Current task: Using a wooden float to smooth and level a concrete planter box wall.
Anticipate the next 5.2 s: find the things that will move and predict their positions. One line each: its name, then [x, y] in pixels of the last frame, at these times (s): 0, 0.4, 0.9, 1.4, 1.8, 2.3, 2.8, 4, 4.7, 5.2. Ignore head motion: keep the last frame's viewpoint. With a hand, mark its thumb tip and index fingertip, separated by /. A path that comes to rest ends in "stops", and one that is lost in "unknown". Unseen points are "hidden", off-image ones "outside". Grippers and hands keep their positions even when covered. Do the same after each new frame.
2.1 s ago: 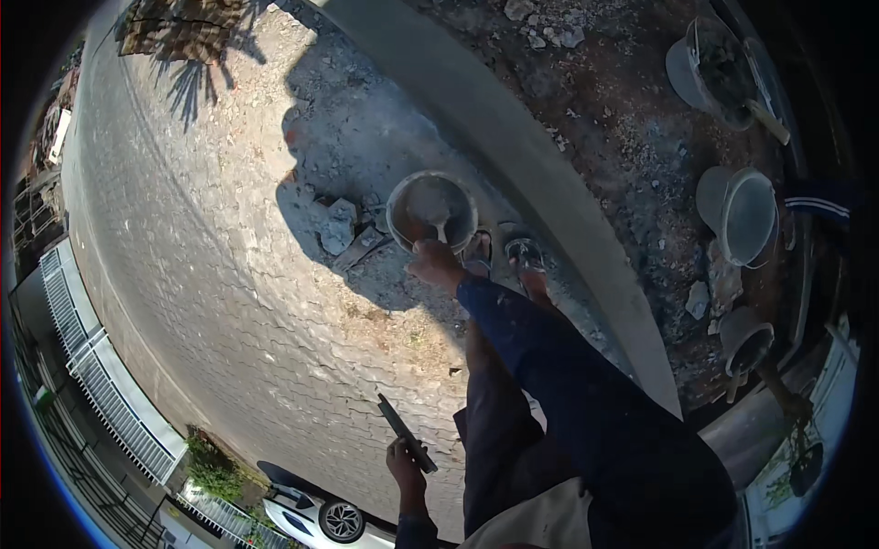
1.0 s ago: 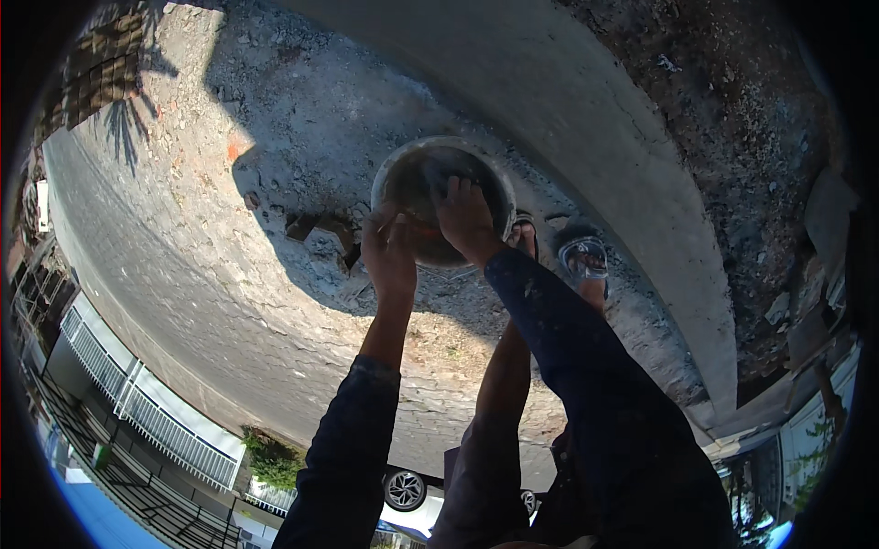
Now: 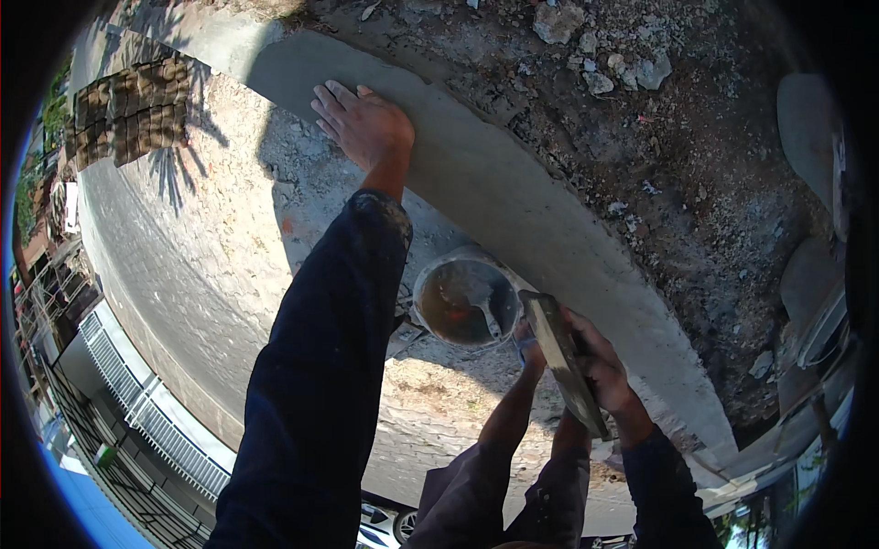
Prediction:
rectangular plastering float: [563, 362] [426, 58] [440, 91] [491, 130] [432, 80] [390, 82] [367, 113] [531, 249] [509, 190] [630, 276]
right hand: [573, 358]/[557, 305] [398, 36]/[397, 27] [411, 65]/[408, 51] [475, 112]/[468, 90] [430, 67]/[421, 27] [391, 73]/[370, 33] [367, 97]/[345, 60] [529, 238]/[534, 188] [522, 206]/[532, 156] [638, 262]/[653, 226]

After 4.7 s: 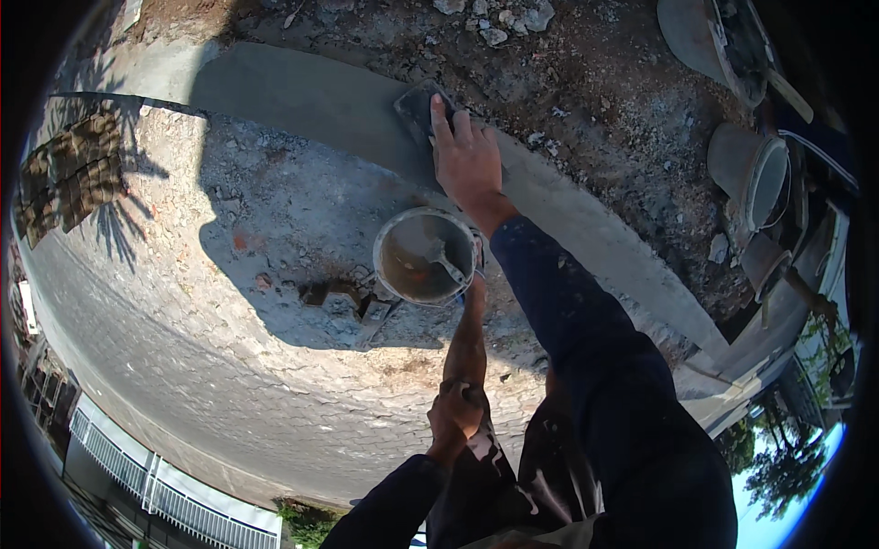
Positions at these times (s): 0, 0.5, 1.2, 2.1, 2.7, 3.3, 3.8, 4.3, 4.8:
rectangular plastering float: [434, 137] [558, 184] [562, 170] [582, 167] [593, 185] [584, 195] [641, 230] [673, 268] [689, 295]
left hand: [471, 391]/[463, 386] [474, 391]/[468, 388] [472, 390]/[469, 386] [475, 388]/[471, 386] [476, 388]/[472, 385] [478, 385]/[476, 386] [485, 388]/[480, 386] [489, 390]/[481, 388] [493, 392]/[483, 390]
right hand: [449, 148]/[447, 104] [561, 170]/[566, 138] [538, 152]/[530, 140] [567, 154]/[558, 146] [587, 178]/[577, 169] [585, 179]/[574, 169] [639, 222]/[631, 215] [667, 259]/[664, 255] [683, 284]/[685, 273]

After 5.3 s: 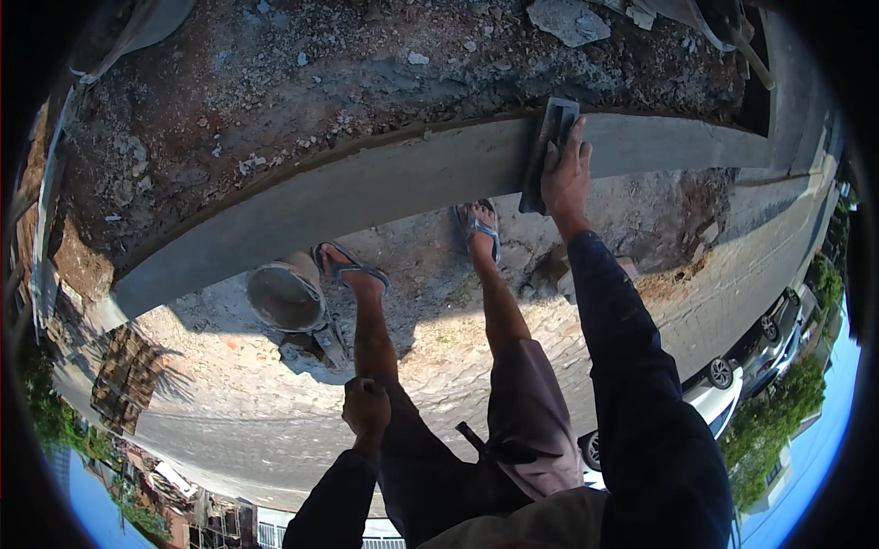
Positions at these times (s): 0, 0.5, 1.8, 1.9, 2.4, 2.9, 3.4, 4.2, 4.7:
rectangular plastering float: [549, 155] [541, 160] [381, 217] [371, 236] [350, 257] [329, 252] [338, 246] [273, 254] [247, 265]
right hand: [554, 147]/[585, 118] [540, 164]/[565, 129] [384, 215]/[377, 170] [380, 226]/[368, 184] [358, 248]/[345, 211] [334, 240]/[336, 208] [343, 233]/[340, 202] [271, 244]/[272, 215] [251, 257]/[237, 232]

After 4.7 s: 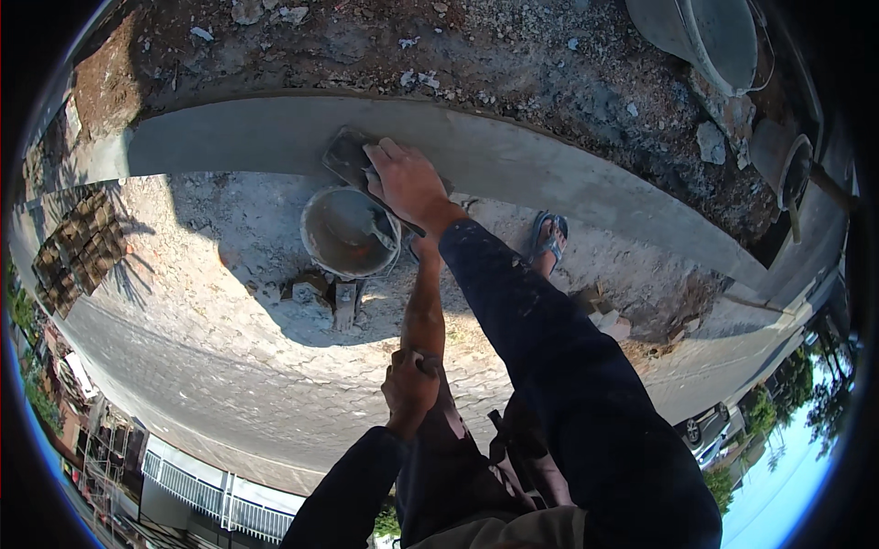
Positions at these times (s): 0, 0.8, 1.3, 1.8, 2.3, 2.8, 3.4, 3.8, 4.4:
rectangular plastering float: [374, 178] [337, 149] [261, 177] [217, 188] [240, 199] [360, 186] [547, 190] [553, 217] [624, 230]
left hand: [427, 363]/[421, 360] [418, 359]/[413, 355] [412, 357]/[411, 353] [409, 357]/[409, 354] [406, 358]/[408, 354] [410, 358]/[411, 353] [427, 361]/[420, 357] [434, 363]/[425, 358] [434, 361]/[424, 357]
right hand: [383, 172]/[386, 136] [325, 153]/[339, 125] [264, 159]/[270, 130] [212, 174]/[216, 145] [238, 189]/[244, 160] [368, 180]/[380, 150] [554, 183]/[569, 168] [566, 208]/[577, 187] [635, 224]/[642, 212]

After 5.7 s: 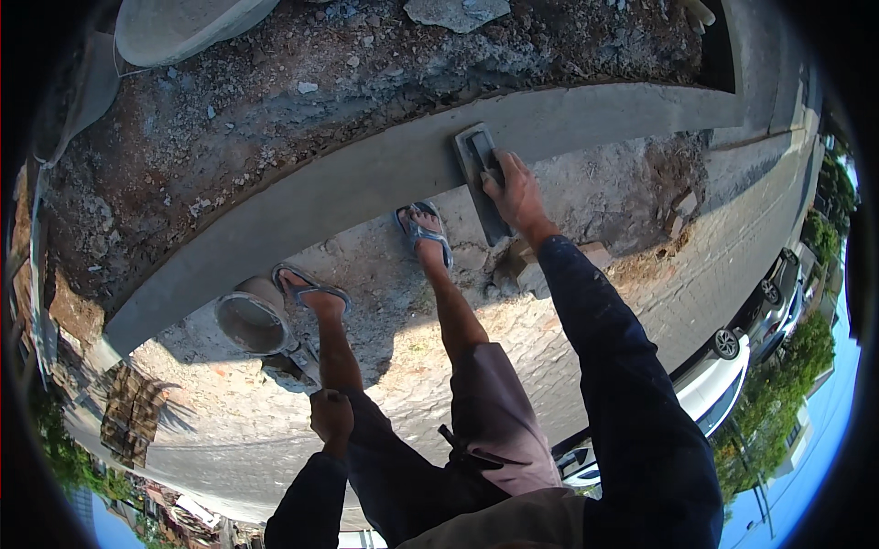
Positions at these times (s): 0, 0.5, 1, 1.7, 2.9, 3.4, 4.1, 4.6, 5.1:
rectangular plastering float: [486, 184] [454, 189] [359, 360] [300, 394] [519, 339] [655, 322] [740, 250] [749, 231] [725, 210]
gray bucket of murky water: [254, 318] [254, 318] [235, 327] [269, 398] [623, 380] [710, 319] [730, 204] [701, 178] [665, 162]
wooden-handled paintbrush: hidden hidden hidden [281, 411] [545, 378] [653, 337] [704, 206] [680, 187] [653, 175]
left hand: [339, 398]/[336, 396] [345, 394]/[337, 393] [298, 322]/[302, 316] [263, 427]/[275, 438] [625, 424]/[607, 410] [706, 378]/[692, 372] [732, 237]/[723, 233] [706, 215]/[701, 209] [666, 181]/[655, 180]
right hand: [490, 174]/[500, 148] [459, 179]/[471, 156] [380, 337]/[384, 320] [287, 388]/[288, 369] [528, 325]/[525, 306] [659, 316]/[664, 267] [744, 241]/[734, 226] [754, 223]/[744, 214] [729, 200]/[727, 199]

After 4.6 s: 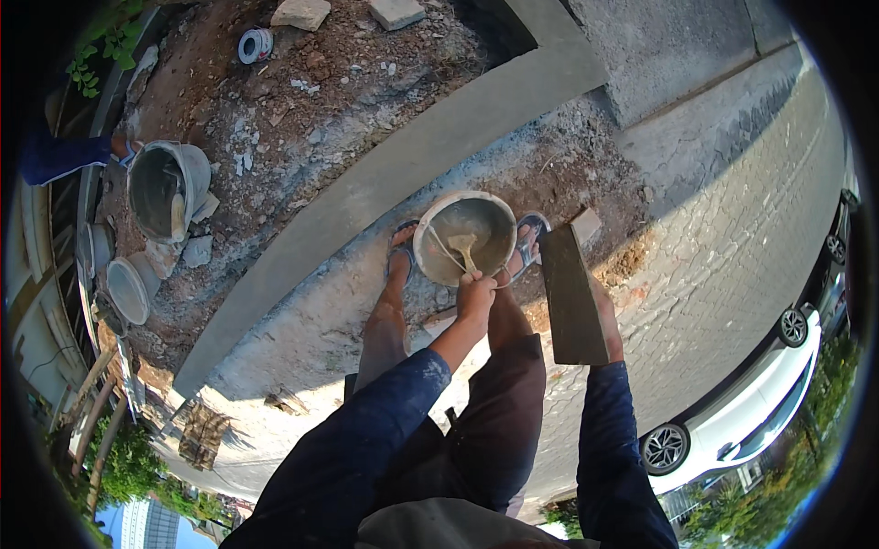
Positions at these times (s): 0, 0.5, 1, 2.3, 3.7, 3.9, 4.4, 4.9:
rectangular plastering float: [573, 295] [606, 235] [470, 155] [420, 146] [378, 217] [418, 131] [470, 90] [396, 147]
gray bucket of murky water: [466, 239] [465, 215] [453, 225] stops
wooden-handled paintbrush: [464, 251] [475, 227] [463, 232] stops
left hand: [494, 283]/[487, 276] [461, 243]/[456, 243] [379, 226]/[350, 249] [359, 210]/[305, 243] [365, 222]/[352, 228] [372, 219]/[351, 230] [362, 216]/[348, 223] [368, 218]/[357, 221]
right hand: [584, 278]/[569, 264] [609, 219]/[616, 212] [484, 160]/[478, 134] [416, 161]/[402, 144] [374, 206]/[373, 184] [396, 120]/[400, 102] [447, 92]/[451, 89] [369, 147]/[381, 139]

